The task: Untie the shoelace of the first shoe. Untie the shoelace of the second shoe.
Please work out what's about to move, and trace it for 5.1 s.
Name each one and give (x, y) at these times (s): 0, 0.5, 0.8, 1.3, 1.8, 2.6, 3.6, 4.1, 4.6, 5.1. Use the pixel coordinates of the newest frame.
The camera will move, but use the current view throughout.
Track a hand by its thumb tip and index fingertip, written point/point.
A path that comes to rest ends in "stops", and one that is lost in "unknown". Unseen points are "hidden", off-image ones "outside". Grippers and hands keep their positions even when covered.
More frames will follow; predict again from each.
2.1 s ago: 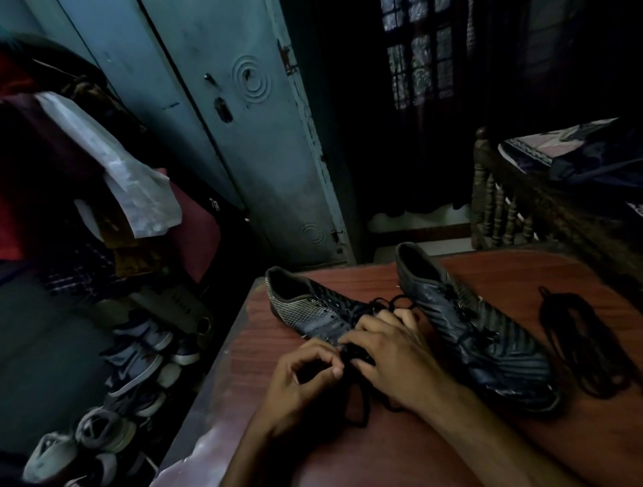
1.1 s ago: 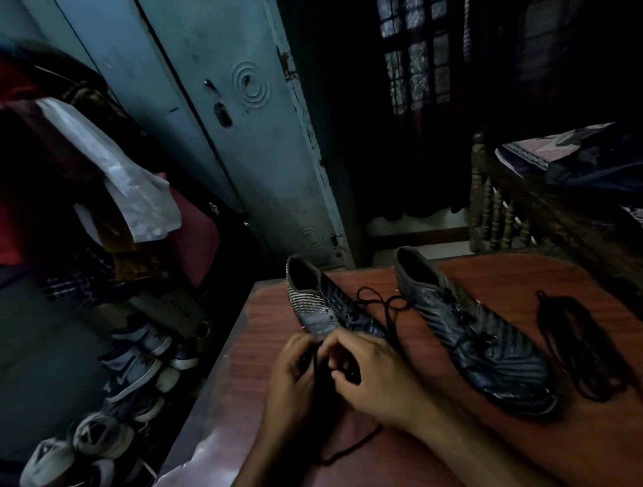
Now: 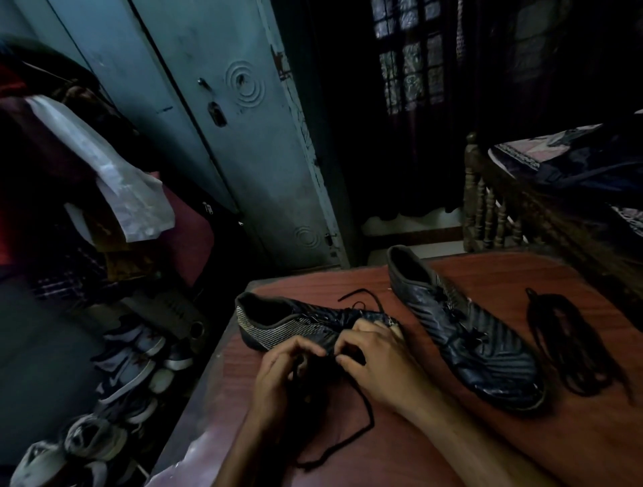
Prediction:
black and grey sports shoe: (313, 324) (316, 318) (314, 316) (315, 319) (326, 314) (321, 319) (329, 323) stops
black shoelace: (337, 367) (338, 367) (334, 357) (332, 362) (335, 361) (339, 386) (356, 417) outside (292, 437) (295, 436)
left hand: (311, 357)/(324, 359) (336, 367)/(343, 340) (310, 339)/(319, 348) (308, 342)/(312, 362) (327, 355)/(318, 359) (320, 392)/(312, 398) (301, 415)/(282, 423) (327, 381)/(338, 383) (390, 435)/(392, 430) outside/(426, 447)
right hand: (332, 352)/(333, 348) (326, 380)/(322, 375) (340, 360)/(327, 343) (332, 355)/(324, 343) (340, 348)/(337, 340) (355, 329)/(351, 328) (418, 433)/(422, 431) (460, 437)/(425, 398) (469, 437)/(445, 401) (443, 449)/(427, 439)

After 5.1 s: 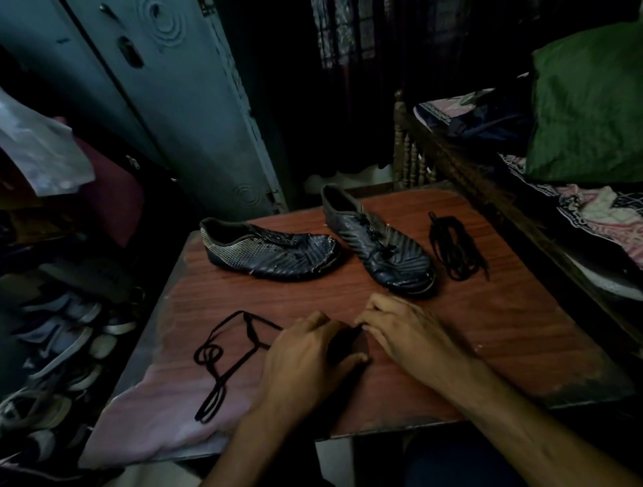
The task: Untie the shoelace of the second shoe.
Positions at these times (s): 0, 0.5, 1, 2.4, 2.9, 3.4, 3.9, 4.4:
black shoelace: (246, 336) (242, 326) (329, 352) (279, 325) (267, 328) (270, 332) (267, 336) (230, 355)
left hand: (367, 352)/(351, 329) (340, 322)/(352, 304) (374, 301)/(378, 287) (221, 329)/(226, 325) (200, 356)/(197, 338) (198, 360)/(196, 349) (190, 368)/(192, 366) (156, 413)/(158, 400)
right hand: (364, 328)/(352, 325) (373, 322)/(366, 316) (373, 280)/(371, 271) (341, 301)/(336, 297) (348, 302)/(339, 298) (350, 305)/(343, 302) (356, 303)/(345, 306) (316, 309)/(310, 315)

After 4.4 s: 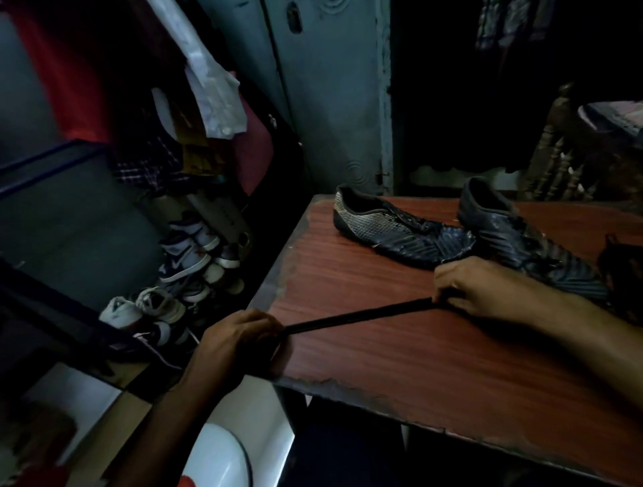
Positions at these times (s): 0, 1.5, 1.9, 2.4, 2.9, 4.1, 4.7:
black and grey sports shoe: (400, 233) hidden hidden (393, 231) (413, 229) (374, 230) (374, 230)
black and grey sports shoe: (527, 249) (527, 249) (527, 249) (527, 249) (527, 249) (523, 248) (520, 265)
black shoelace: (357, 316) (300, 281) (303, 280) (310, 260) stops
black shoelace: (529, 246) (529, 246) (529, 246) (529, 246) (529, 246) (529, 246) (517, 241)
left hand: (277, 342)/(282, 332) (271, 333)/(265, 330) (270, 332)/(267, 329) (309, 306)/(309, 288) (446, 272)/(432, 264) (444, 265)/(445, 228) (519, 241)/(498, 197)
right hand: (442, 301)/(435, 304) (317, 217)/(319, 218) (315, 216)/(315, 218) (410, 258)/(427, 221) (450, 289)/(439, 264) (520, 262)/(516, 245) (514, 207)/(519, 216)

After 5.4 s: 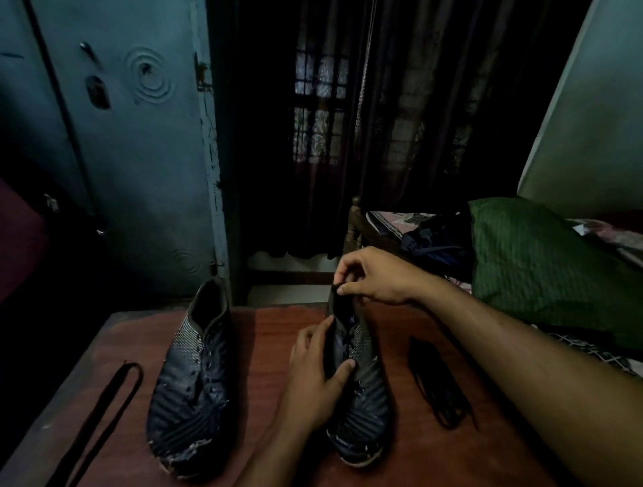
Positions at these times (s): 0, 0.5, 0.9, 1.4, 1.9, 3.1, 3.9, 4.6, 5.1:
black shoelace: (347, 316) (327, 297) (332, 316) (334, 327) (346, 332) (330, 329) (318, 336) (350, 341) (350, 351)
left hand: (352, 360)/(333, 314) (351, 359)/(347, 329) (319, 333)/(308, 313) (306, 346)/(285, 304) (344, 356)/(342, 318) (246, 303)/(249, 323) (275, 306)/(287, 310) (286, 362)/(304, 328) (336, 351)/(331, 349)
right hand: (338, 290)/(337, 286) (308, 255)/(306, 249) (327, 278)/(317, 260) (348, 326)/(332, 308) (363, 317)/(354, 312) (353, 315)/(370, 323) (316, 329)/(319, 321) (382, 281)/(387, 288) (365, 332)/(368, 331)

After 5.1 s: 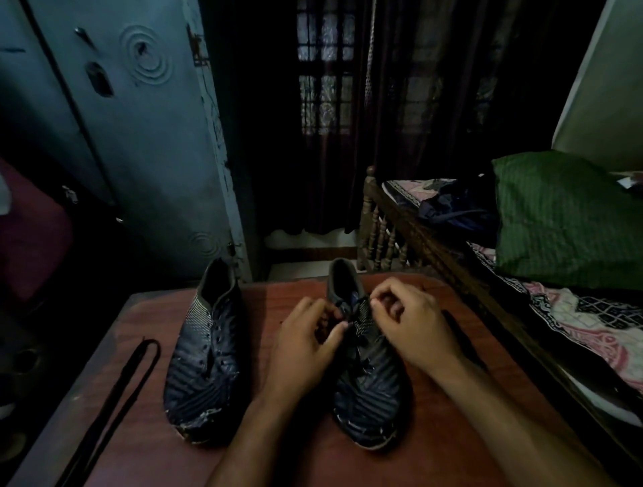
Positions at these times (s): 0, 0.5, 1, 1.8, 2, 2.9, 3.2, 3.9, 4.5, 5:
black and grey sports shoe: (364, 356) (362, 361) (360, 358) (357, 355) (358, 356) (360, 346) (362, 340) stops
black shoelace: (358, 321) (358, 323) (355, 323) (355, 322) (355, 325) (351, 326) (357, 332) (347, 340) (363, 334) (353, 336)
left hand: (344, 322)/(339, 321) (333, 323)/(336, 285) (341, 324)/(350, 305) (343, 319)/(352, 317) (348, 326)/(348, 324) (342, 318)/(341, 323) (356, 330)/(355, 334) (340, 322)/(347, 328) (374, 345)/(371, 354) (356, 324)/(352, 338)
right hand: (373, 301)/(376, 301) (351, 322)/(356, 313) (358, 315)/(359, 317) (359, 330)/(360, 327) (352, 334)/(351, 324) (347, 341)/(340, 335) (354, 316)/(350, 330) (343, 349)/(347, 354) (357, 319)/(365, 330) (350, 327)/(361, 352)

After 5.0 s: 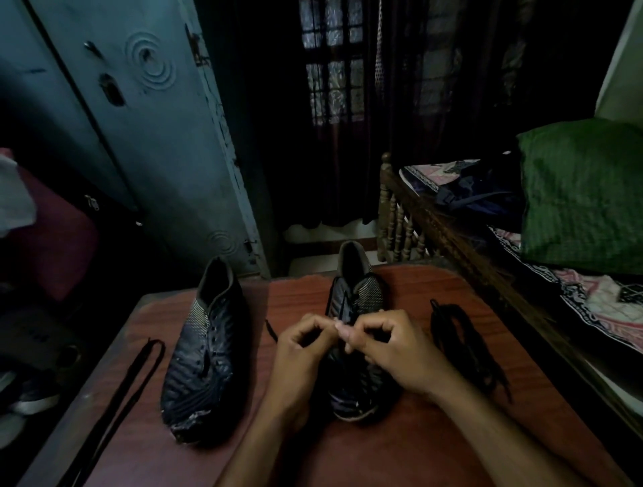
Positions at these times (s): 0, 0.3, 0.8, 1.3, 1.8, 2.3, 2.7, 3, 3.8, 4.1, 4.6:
black shoelace: (344, 336) (354, 335) (346, 347) (357, 313) (343, 326) (357, 343) (358, 352) (343, 332) (352, 322) (352, 322) (349, 316)
left hand: (347, 323)/(345, 338) (368, 350)/(366, 357) (344, 324)/(340, 337) (355, 330)/(354, 323) (334, 324)/(335, 298) (339, 326)/(341, 297) (340, 327)/(354, 314) (315, 311)/(323, 317) (338, 331)/(339, 302) (344, 313)/(343, 295) (334, 307)/(335, 310)
right hand: (338, 328)/(351, 354) (347, 320)/(355, 340) (339, 348)/(353, 364) (371, 297)/(371, 315) (362, 332)/(377, 343) (366, 367)/(384, 376) (362, 381)/(381, 387) (362, 327)/(372, 340) (357, 318)/(367, 308) (357, 321)/(362, 319) (360, 319)/(358, 312)

